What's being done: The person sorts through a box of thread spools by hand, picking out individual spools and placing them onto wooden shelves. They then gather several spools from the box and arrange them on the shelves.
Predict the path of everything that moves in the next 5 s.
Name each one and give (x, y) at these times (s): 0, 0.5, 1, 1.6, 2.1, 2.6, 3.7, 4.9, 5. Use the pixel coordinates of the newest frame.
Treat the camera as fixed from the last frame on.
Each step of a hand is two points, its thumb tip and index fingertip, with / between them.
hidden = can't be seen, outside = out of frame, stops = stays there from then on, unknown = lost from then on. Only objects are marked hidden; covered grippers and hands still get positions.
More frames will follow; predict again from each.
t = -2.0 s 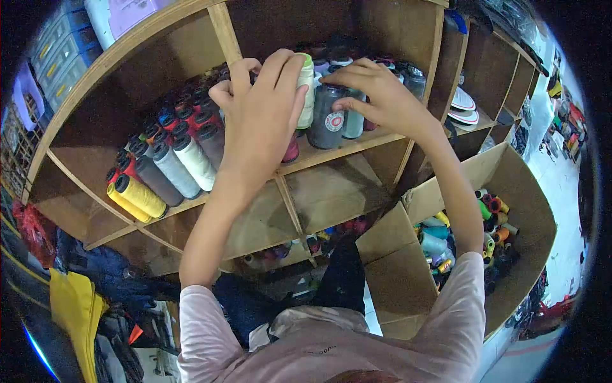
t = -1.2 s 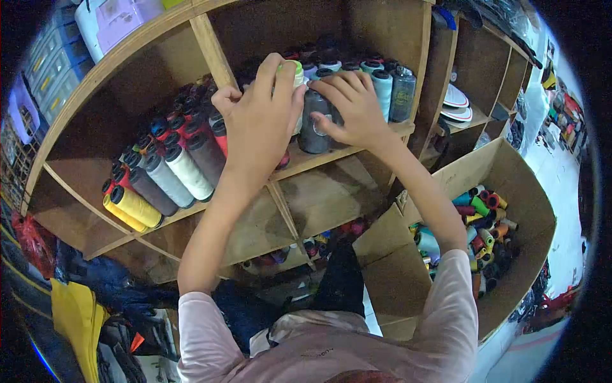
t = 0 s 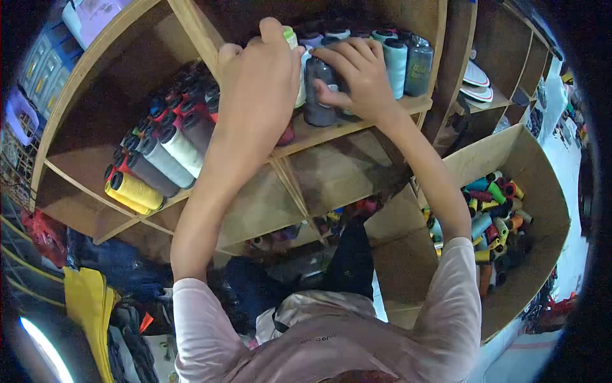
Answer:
cream thread spool with lime green core: (296, 65) (298, 67) (295, 57) (303, 72) (304, 89) (293, 43) (293, 86) (275, 53) (275, 51)
left hand: (302, 51)/(280, 45) (299, 45)/(276, 42) (304, 32)/(267, 23) (312, 57)/(281, 38) (314, 74)/(288, 59) (299, 28)/(269, 15) (301, 50)/(269, 40) (304, 61)/(283, 59) (300, 60)/(281, 56)

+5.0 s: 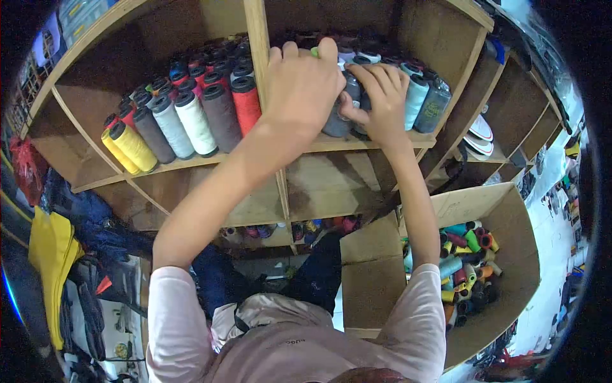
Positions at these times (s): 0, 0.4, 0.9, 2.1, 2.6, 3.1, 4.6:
cream thread spool with lime green core: (315, 54) (318, 51) (341, 77) hidden hidden (329, 83) (316, 94)
left hand: (334, 70)/(318, 61) (337, 70)/(323, 59) (342, 86)/(333, 62) (334, 77)/(324, 62) (339, 88)/(325, 78) (337, 92)/(327, 71) (298, 150)/(287, 123)

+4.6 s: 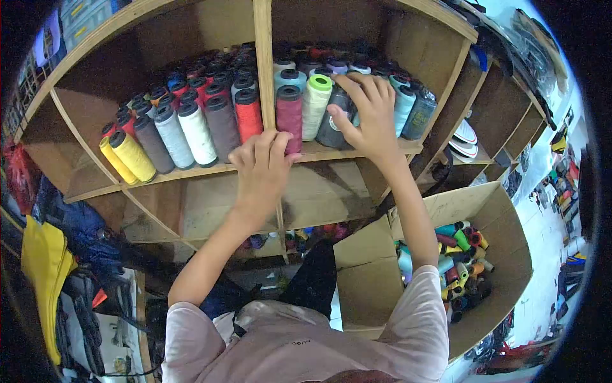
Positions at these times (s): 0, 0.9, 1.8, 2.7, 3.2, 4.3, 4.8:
dark gray thread spool with round label: (336, 117) (335, 121) (329, 124) (330, 131) (330, 130) (342, 116) (342, 116)
left hand: (295, 159)/(287, 134) (294, 159)/(285, 138) (303, 127)/(283, 90) (289, 150)/(281, 112) (294, 151)/(286, 117) (340, 140)/(353, 90) (339, 142)/(351, 91)
right hand: (331, 110)/(338, 79) (320, 116)/(322, 80) (308, 100)/(315, 78) (304, 101)/(307, 83) (307, 104)/(309, 82) (374, 118)/(368, 105) (370, 134)/(372, 134)

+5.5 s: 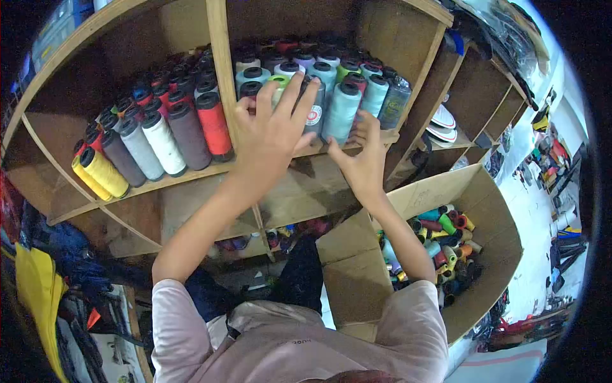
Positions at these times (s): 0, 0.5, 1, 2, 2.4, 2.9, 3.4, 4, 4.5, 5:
left hand: (308, 138)/(314, 85) (310, 136)/(317, 85) (309, 202)/(316, 179) (332, 296)/(340, 288) (354, 258)/(360, 256) (355, 282)/(367, 272) (385, 280)/(384, 270) stops
right hand: (329, 140)/(358, 114) (330, 140)/(356, 123) (338, 149)/(360, 135) (382, 252)/(391, 235) (431, 278)/(437, 267) (441, 272)/(444, 271) (436, 270)/(439, 268) (425, 274)/(428, 271) (409, 284)/(411, 281) (415, 281)/(416, 280)

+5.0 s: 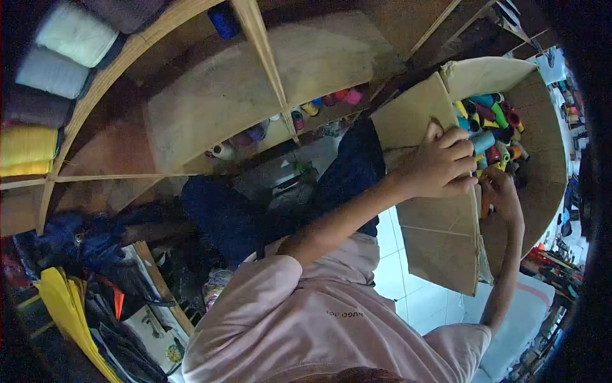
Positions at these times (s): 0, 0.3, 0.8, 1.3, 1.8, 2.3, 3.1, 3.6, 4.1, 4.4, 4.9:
small black thread spool: hidden hidden hidden hidden hidden (464, 308) (337, 269) hidden hidden hidden hidden
left hand: (470, 186)/(467, 167) (469, 181)/(467, 170) (482, 136)/(473, 125) (456, 136)/(449, 130) (459, 125)/(452, 118) (475, 283)/(487, 261) (471, 265)/(487, 252) (476, 282)/(483, 266) (503, 155)/(492, 140) (460, 119)/(454, 111) (484, 136)/(481, 114)
right hand: (486, 183)/(486, 182) (481, 184)/(482, 181) (482, 186)/(481, 183) (470, 200)/(467, 198) (552, 210)/(558, 202) (358, 279)/(355, 279) (331, 254)/(327, 253) (452, 280)/(451, 277) (529, 170)/(529, 156) (467, 192)/(460, 177) (500, 147)/(503, 128)

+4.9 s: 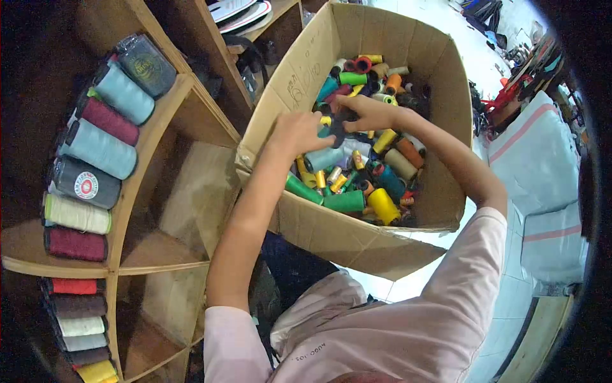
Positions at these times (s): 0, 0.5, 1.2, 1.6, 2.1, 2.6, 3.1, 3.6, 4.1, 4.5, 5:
navy blue thread spool: (336, 124) (334, 109) (331, 133) (329, 139) (334, 137) (336, 105) (343, 111) (321, 87) (337, 118) (334, 128) (327, 111)
yellow thread spool with black core: (384, 141) (384, 141) (384, 141) (376, 125) (363, 102) (345, 75) (325, 82) (289, 74) (319, 95) (321, 104) (310, 91)
left hand: (329, 140)/(313, 125) (331, 128)/(319, 107) (342, 144)/(322, 126) (342, 156)/(325, 135) (335, 154)/(320, 136) (343, 117)/(323, 100) (352, 131)/(340, 101) (335, 102)/(309, 74) (339, 130)/(328, 106) (334, 142)/(326, 121) (329, 122)/(319, 101)
right hand: (347, 129)/(336, 112) (339, 113)/(328, 96) (385, 146)/(377, 132) (389, 132)/(383, 123) (376, 117)/(377, 96) (364, 82)/(353, 76) (345, 102)/(329, 106) (357, 80)/(338, 103) (367, 87)/(374, 89) (386, 83)/(382, 72) (381, 82)/(386, 78)

